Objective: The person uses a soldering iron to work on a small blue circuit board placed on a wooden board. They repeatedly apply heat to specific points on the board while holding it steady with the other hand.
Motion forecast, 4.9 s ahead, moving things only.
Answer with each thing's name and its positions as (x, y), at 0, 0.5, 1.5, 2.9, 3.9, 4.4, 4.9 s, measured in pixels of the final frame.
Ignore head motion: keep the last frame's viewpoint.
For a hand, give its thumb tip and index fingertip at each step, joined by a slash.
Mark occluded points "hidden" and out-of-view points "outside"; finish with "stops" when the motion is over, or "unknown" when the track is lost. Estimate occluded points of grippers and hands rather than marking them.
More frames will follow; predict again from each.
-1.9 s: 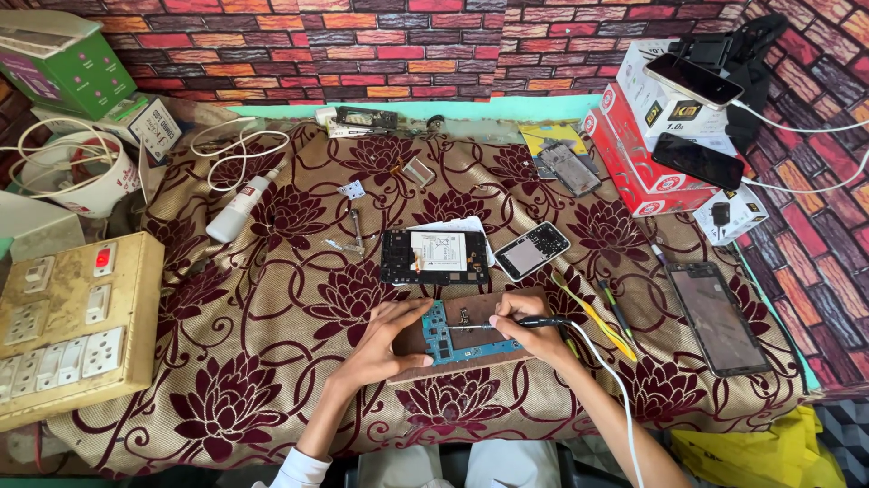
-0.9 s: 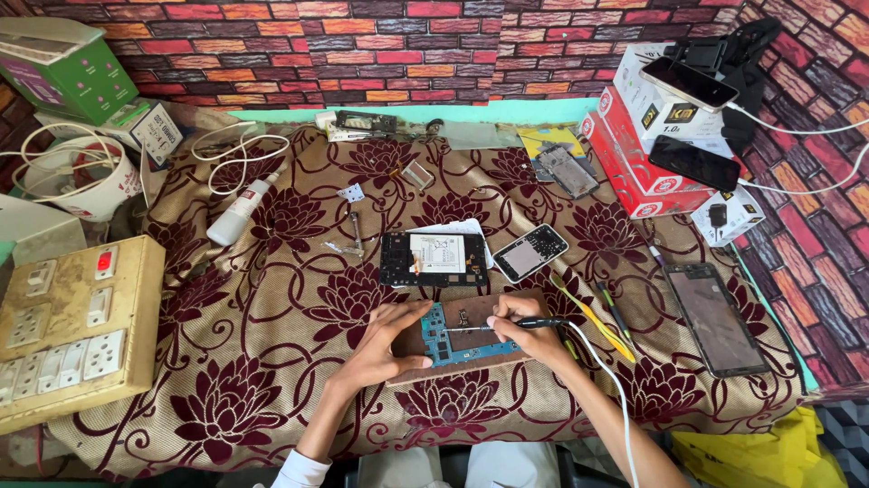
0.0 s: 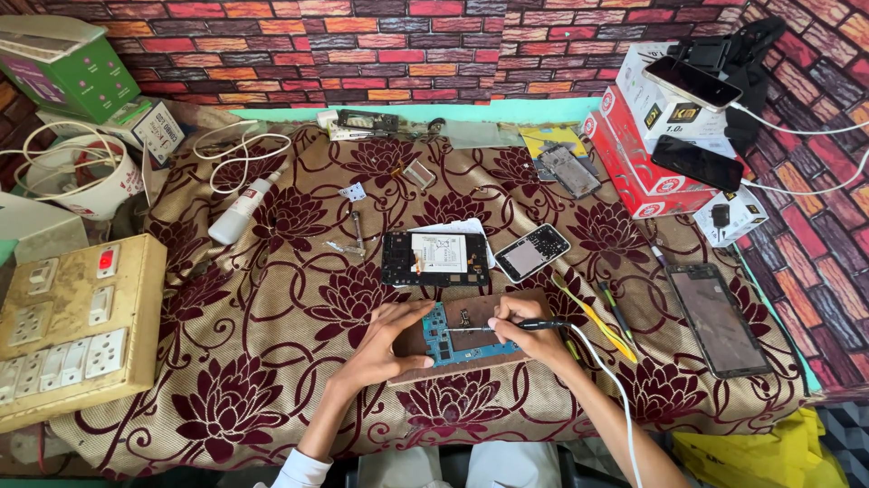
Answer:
black soldering iron with white cord: (520, 325) (520, 329) (519, 328) (499, 381) (505, 371) stops
right hand: (494, 325)/(507, 332) (493, 327)/(504, 335) (491, 327)/(503, 334) (476, 366)/(486, 372) (492, 355)/(500, 367) (487, 355)/(495, 365) (487, 354)/(494, 363)

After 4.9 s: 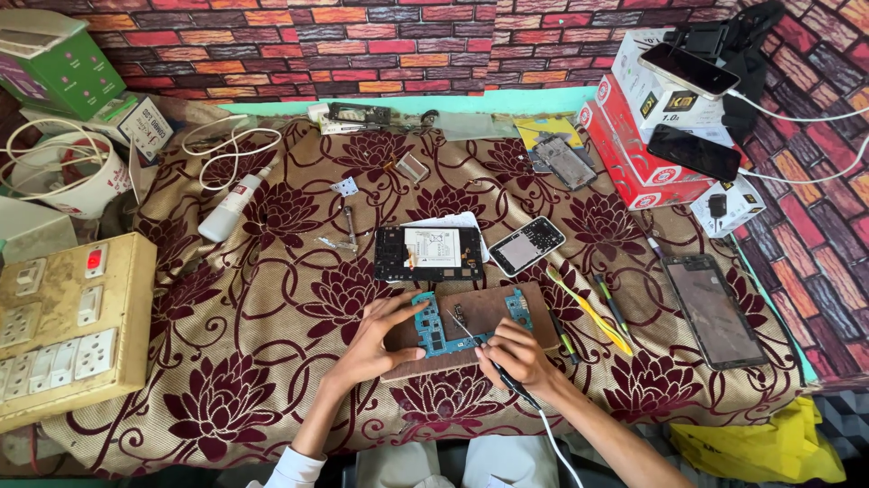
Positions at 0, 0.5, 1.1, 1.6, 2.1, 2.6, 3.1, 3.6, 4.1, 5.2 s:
right hand: (481, 349)/(488, 357) (479, 350)/(486, 356) (478, 349)/(483, 354) (474, 348)/(481, 353) (476, 353)/(482, 357) (476, 352)/(480, 354) (476, 350)/(479, 354) (475, 353)/(481, 354) (473, 352)/(480, 354) (473, 348)/(474, 346)

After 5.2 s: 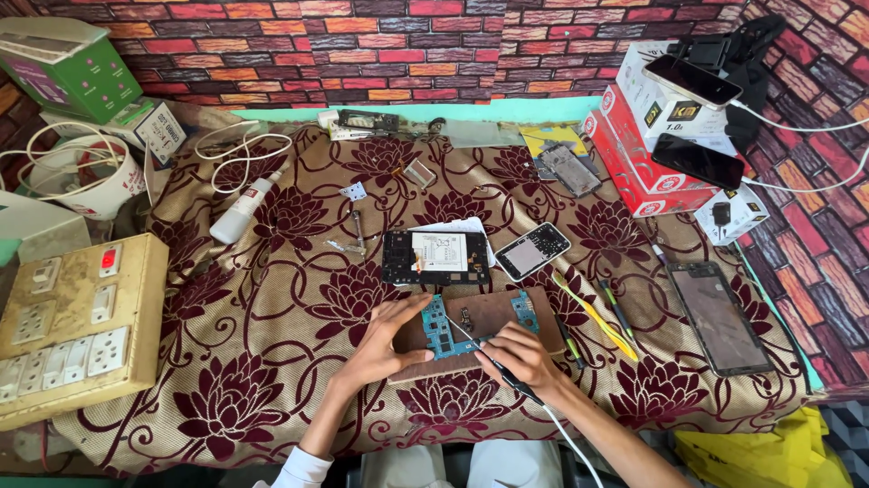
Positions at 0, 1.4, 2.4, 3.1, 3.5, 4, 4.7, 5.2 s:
black soldering iron with white cord: (497, 367) (491, 367) (492, 368) (493, 367) (492, 367) (494, 368) (491, 364) (510, 348)

